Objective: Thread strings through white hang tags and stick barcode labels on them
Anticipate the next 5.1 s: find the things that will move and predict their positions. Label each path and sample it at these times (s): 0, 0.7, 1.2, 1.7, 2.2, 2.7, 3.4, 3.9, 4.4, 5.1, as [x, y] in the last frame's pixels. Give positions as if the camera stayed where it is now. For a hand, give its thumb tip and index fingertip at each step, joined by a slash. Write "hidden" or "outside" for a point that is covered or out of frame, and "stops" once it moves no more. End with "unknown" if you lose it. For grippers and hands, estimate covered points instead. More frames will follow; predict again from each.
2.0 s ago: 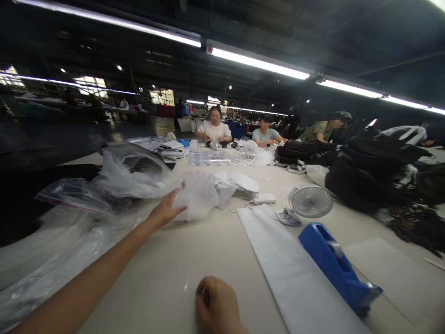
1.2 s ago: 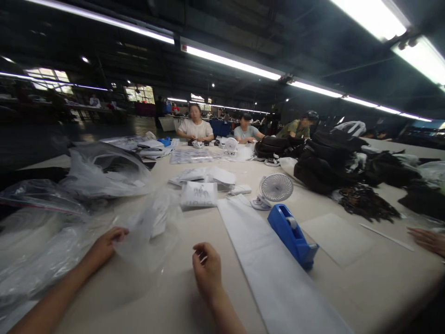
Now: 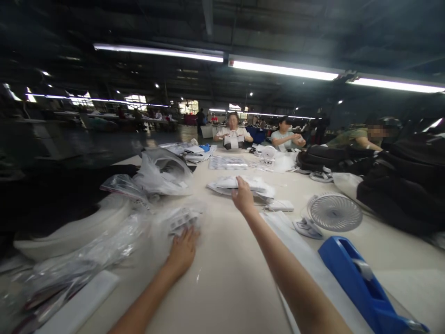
small translucent plastic bag of labels: [179, 225] [214, 216] stops
large white plastic bag of hang tags: [163, 173] [163, 173] [159, 179] [155, 185] [155, 189] stops
bunch of white hang tags with string: hidden hidden hidden hidden hidden [179, 235] [174, 254] [168, 262] [171, 271] [171, 271]
left hand: [191, 247]/[200, 234] [179, 190]/[185, 189] unknown
right hand: [236, 190]/[236, 177] [238, 230]/[233, 224] [236, 226]/[230, 223] [236, 228]/[231, 225] [234, 228]/[229, 227] [206, 241]/[204, 235] [195, 248]/[198, 244] [192, 251]/[194, 248] [185, 261]/[184, 258] [180, 265]/[179, 266]

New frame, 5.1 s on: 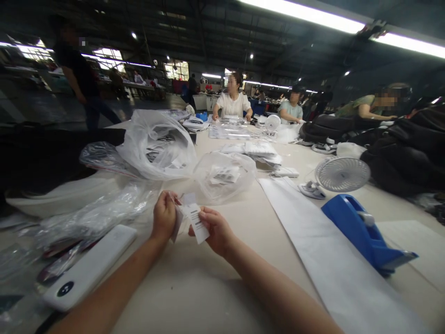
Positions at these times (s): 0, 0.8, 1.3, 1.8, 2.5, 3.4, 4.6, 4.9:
bunch of white hang tags with string: [189, 221] [199, 220] [193, 220] [203, 213] [203, 217] [194, 205] [196, 221] [191, 211]
left hand: [173, 192]/[176, 200] [197, 202]/[212, 208] [195, 204]/[208, 205] [202, 205]/[201, 195] [203, 203]/[206, 200] [182, 192]/[195, 191] [194, 198]/[207, 209] [183, 194]/[199, 201]
right hand: [200, 213]/[197, 216] [221, 198]/[221, 198] [216, 198]/[219, 200] unknown

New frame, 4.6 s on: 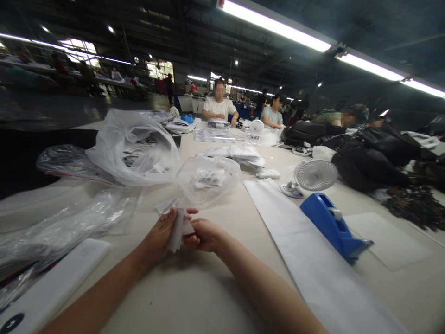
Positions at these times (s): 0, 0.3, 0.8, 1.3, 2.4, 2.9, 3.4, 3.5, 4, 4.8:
bunch of white hang tags with string: [179, 229] [172, 219] [174, 215] [186, 224] [198, 240] [191, 219] [187, 222] [189, 222] [190, 221] [188, 231]
left hand: [176, 206]/[190, 216] [164, 202]/[182, 209] [187, 216]/[188, 217] [197, 227]/[201, 230] [204, 228]/[210, 236] [194, 220]/[199, 220] [188, 224]/[196, 220] [189, 225]/[195, 227] [190, 225]/[195, 233] [192, 221]/[197, 230]
right hand: [179, 225]/[183, 227] [173, 224]/[178, 228] [189, 214]/[190, 208] [210, 195]/[210, 199] [222, 186]/[223, 194] [224, 189]/[216, 193] [197, 215]/[195, 216] [197, 216]/[196, 218] [199, 218]/[199, 214] [220, 189]/[221, 189]

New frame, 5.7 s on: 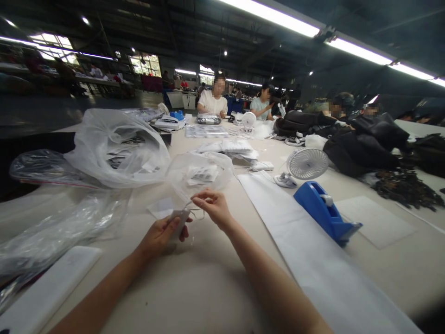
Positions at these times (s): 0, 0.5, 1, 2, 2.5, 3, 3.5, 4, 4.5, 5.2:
bunch of white hang tags with string: [179, 225] [181, 228] [183, 232] [179, 235] [182, 233] [179, 229] [177, 225] [177, 231] [175, 222] [176, 229]
left hand: [181, 218]/[189, 221] [184, 220]/[193, 228] [186, 222]/[193, 232] [185, 223]/[190, 237] [187, 221]/[188, 239] [186, 215]/[186, 235] [183, 214]/[186, 227] [182, 217]/[188, 229] [182, 225]/[184, 226] [181, 220]/[184, 228]
right hand: [193, 199]/[193, 201] [195, 195]/[197, 202] [214, 181]/[211, 188] [208, 187]/[210, 191] [210, 188]/[212, 189] [213, 192]/[213, 182] [183, 207]/[186, 214] [178, 214]/[179, 217] stops

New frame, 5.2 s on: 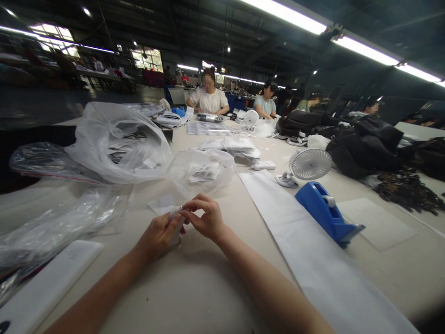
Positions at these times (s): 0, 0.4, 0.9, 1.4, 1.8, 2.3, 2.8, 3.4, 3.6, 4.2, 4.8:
bunch of white hang tags with string: [177, 225] [180, 221] [184, 222] [180, 219] [183, 219] [182, 219] [182, 222] [181, 218] [177, 215] [192, 234] [183, 226]
left hand: [182, 217]/[184, 225] [182, 217]/[188, 220] [189, 228]/[194, 221] [181, 217]/[189, 203] [183, 220]/[184, 195] [184, 219]/[189, 202] [187, 219]/[190, 198] [183, 216]/[181, 202] [182, 212]/[179, 207] [198, 225]/[202, 236] [191, 215]/[196, 225]
right hand: [182, 213]/[181, 211] [191, 204]/[192, 206] [201, 192]/[202, 195] [201, 191]/[203, 189] [201, 193]/[200, 199] [191, 202]/[187, 203] [194, 202]/[192, 205] [204, 186]/[203, 194] [212, 181]/[208, 191] [216, 179]/[216, 188] [205, 185]/[205, 194]

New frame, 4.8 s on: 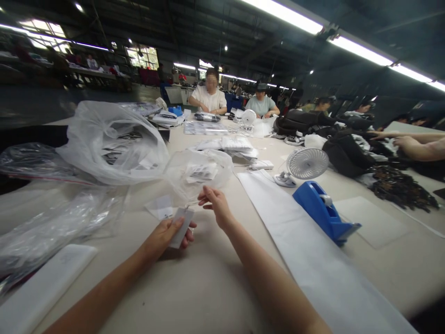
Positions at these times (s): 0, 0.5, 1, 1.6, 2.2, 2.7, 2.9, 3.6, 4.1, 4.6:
bunch of white hang tags with string: [181, 227] [183, 227] [181, 224] [172, 219] [163, 218] [162, 219] [161, 216] [171, 223] [168, 221] [167, 222]
sheet of barcode labels: hidden hidden hidden [198, 172] [198, 172] [198, 172] [194, 171] [193, 202] [208, 236] [220, 263]
left hand: [189, 217]/[194, 226] [191, 220]/[195, 229] [189, 223]/[194, 221] [181, 218]/[183, 218] [173, 208]/[175, 207] [167, 207]/[174, 202] [167, 207]/[173, 203] [179, 210]/[185, 211] stops
right hand: [203, 186]/[202, 194] [193, 196]/[197, 200] [201, 190]/[203, 190] [168, 245]/[170, 197] [161, 241]/[160, 201] [180, 198]/[180, 192] [200, 178]/[199, 171] [195, 226]/[205, 220] [224, 238]/[225, 222] [220, 279]/[212, 236]

